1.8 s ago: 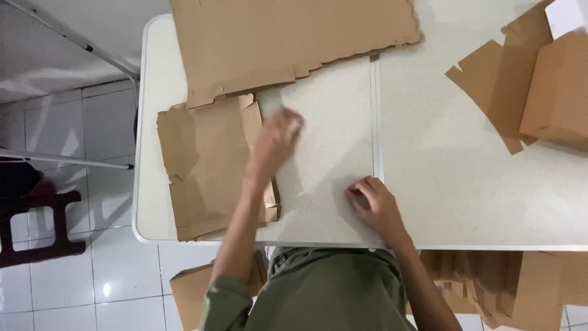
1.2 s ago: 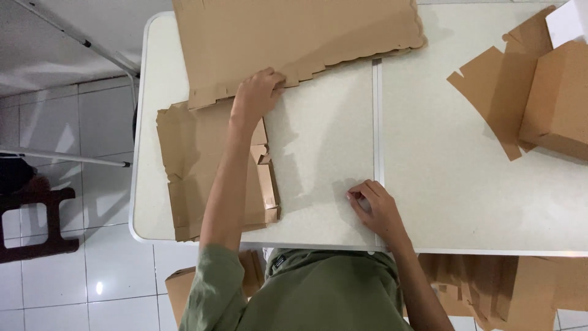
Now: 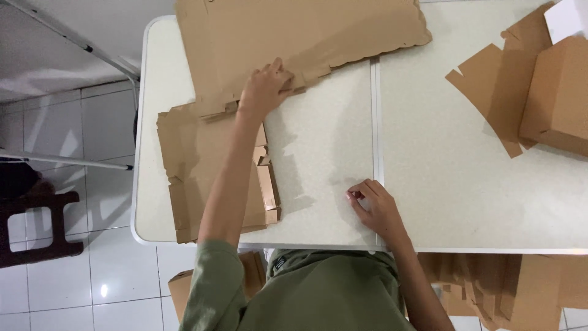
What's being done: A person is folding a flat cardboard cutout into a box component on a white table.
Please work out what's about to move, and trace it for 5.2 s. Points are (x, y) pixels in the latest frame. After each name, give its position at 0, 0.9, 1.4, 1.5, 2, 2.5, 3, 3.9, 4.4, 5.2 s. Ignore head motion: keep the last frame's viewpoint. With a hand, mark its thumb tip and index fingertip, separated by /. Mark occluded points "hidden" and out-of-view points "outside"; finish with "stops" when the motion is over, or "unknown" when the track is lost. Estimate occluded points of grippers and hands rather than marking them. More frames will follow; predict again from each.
large scalloped cardboard box cutout: (299, 39) (326, 54) (330, 112) (329, 108) (308, 67) (296, 58) (294, 61) (288, 58) (277, 46) (294, 29)
left hand: (296, 89)/(285, 81) (265, 65)/(263, 76) (303, 162)/(312, 156) (301, 153)/(309, 147) (281, 126)/(286, 116) (255, 110)/(262, 101) (262, 152)/(235, 127) (259, 160)/(237, 136) (258, 158)/(234, 137) (246, 148)/(233, 130)
right hand: (351, 197)/(351, 195) (381, 185)/(377, 185) (370, 145)/(361, 140) (356, 139)/(353, 136) (339, 95)/(334, 97) (330, 133)/(328, 129) (297, 125)/(300, 100) (267, 108)/(266, 103) (274, 61)/(298, 68) (324, 0)/(367, 34)

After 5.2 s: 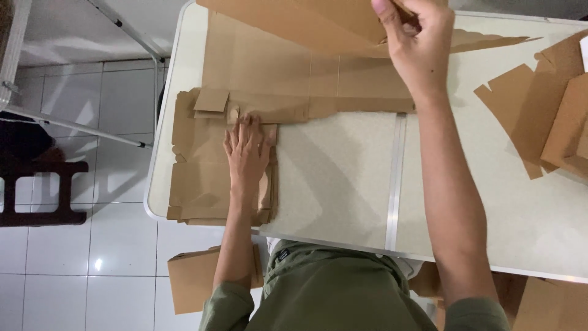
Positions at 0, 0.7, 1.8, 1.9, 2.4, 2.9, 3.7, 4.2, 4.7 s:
large scalloped cardboard box cutout: (340, 20) (380, 23) (398, 24) (399, 27) (379, 111) (373, 135) (389, 125) (379, 128) (374, 124)
stack of large flat cardboard cutouts: (308, 75) (307, 67) (305, 55) (302, 59) (293, 51) stops
left hand: (266, 137)/(256, 117) (246, 117)/(245, 97) (257, 51)/(246, 63) (239, 73)/(249, 75) (243, 118)/(235, 100) (306, 201)/(300, 182) (313, 157)/(321, 167) (348, 177)/(345, 147) (349, 176)/(344, 147)
right hand: outside/(414, 33) outside/(449, 28) outside/(486, 37) outside/(484, 47) (392, 167)/(381, 167) (439, 174)/(434, 176) (469, 170)/(446, 153) (389, 182)/(397, 156) (395, 199)/(397, 154)

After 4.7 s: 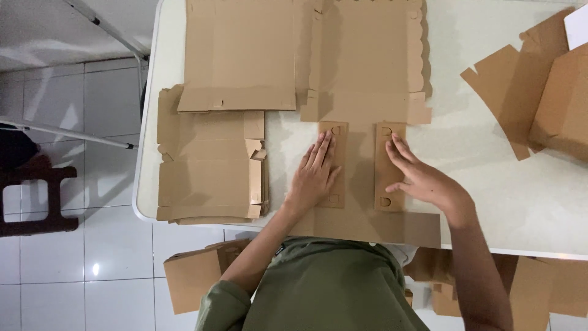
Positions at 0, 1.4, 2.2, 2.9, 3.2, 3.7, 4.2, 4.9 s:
left hand: (341, 168)/(334, 139) (386, 171)/(386, 122) (382, 160)/(386, 126) (381, 156)/(384, 122) (382, 157)/(384, 123) (402, 167)/(406, 133) (402, 166)/(406, 133) (399, 194)/(397, 166)
right hand: (387, 189)/(388, 144) (379, 224)/(396, 180) (390, 155)/(404, 127) (383, 171)/(400, 146) (373, 202)/(394, 173) (383, 202)/(393, 176) (460, 209)/(436, 191) (390, 201)/(396, 171)

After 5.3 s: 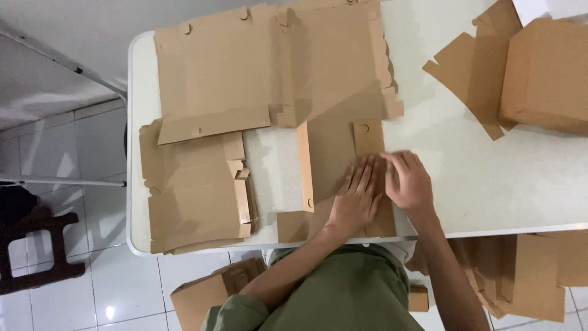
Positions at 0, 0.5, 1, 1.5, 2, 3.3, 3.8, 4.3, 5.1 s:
left hand: (382, 195)/(377, 165) (384, 195)/(377, 166) (383, 194)/(378, 165) (383, 195)/(379, 165) (383, 196)/(378, 166) (314, 212)/(305, 147) (321, 208)/(318, 149) (317, 195)/(312, 144) (309, 167)/(311, 143)
right hand: (390, 167)/(381, 158) (365, 89)/(367, 84) (363, 108)/(383, 79) (387, 158)/(385, 133) (386, 221)/(384, 190) (394, 215)/(383, 161) (355, 186)/(361, 159) (313, 194)/(312, 137) (313, 173)/(312, 139)

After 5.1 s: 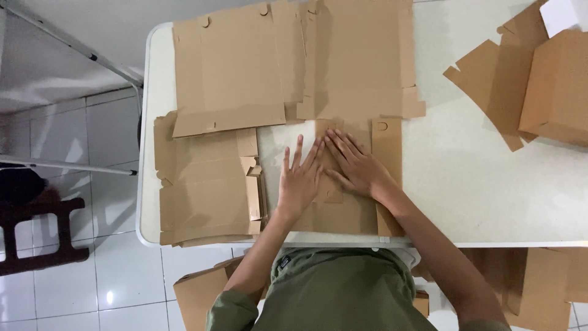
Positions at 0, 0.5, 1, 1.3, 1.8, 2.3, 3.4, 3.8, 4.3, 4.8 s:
left hand: (320, 167)/(323, 143) (280, 181)/(291, 164) (302, 192)/(303, 164) (345, 210)/(330, 179) (336, 194)/(327, 168) (331, 160)/(321, 132) (251, 188)/(240, 179) (238, 194)/(239, 179) (259, 195)/(248, 192) (240, 181)/(232, 199)
right hand: (323, 174)/(324, 140) (325, 175)/(325, 141) (326, 179)/(320, 151) (328, 204)/(321, 152) (336, 211)/(319, 151) (332, 217)/(325, 147) (332, 217)/(324, 147) (331, 218)/(324, 148) (333, 217)/(324, 149) (328, 216)/(321, 148)

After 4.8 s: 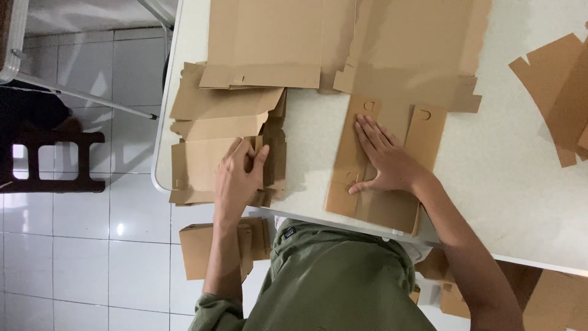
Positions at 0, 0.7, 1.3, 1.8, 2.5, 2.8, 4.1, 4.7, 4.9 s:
left hand: (265, 146)/(254, 163) (255, 158)/(252, 163) (239, 164)/(249, 157) (287, 171)/(262, 159) (269, 168)/(266, 165) (285, 176)/(270, 167) (272, 171)/(263, 169) (247, 159)/(245, 165) (258, 161)/(253, 166)
right hand: (347, 199)/(354, 126) (347, 199)/(353, 125) (348, 199)/(353, 126) (351, 199)/(354, 128) (329, 174)/(323, 153) (304, 177)/(297, 157) (286, 163)/(276, 161) (297, 171)/(290, 168) (301, 172)/(291, 168)

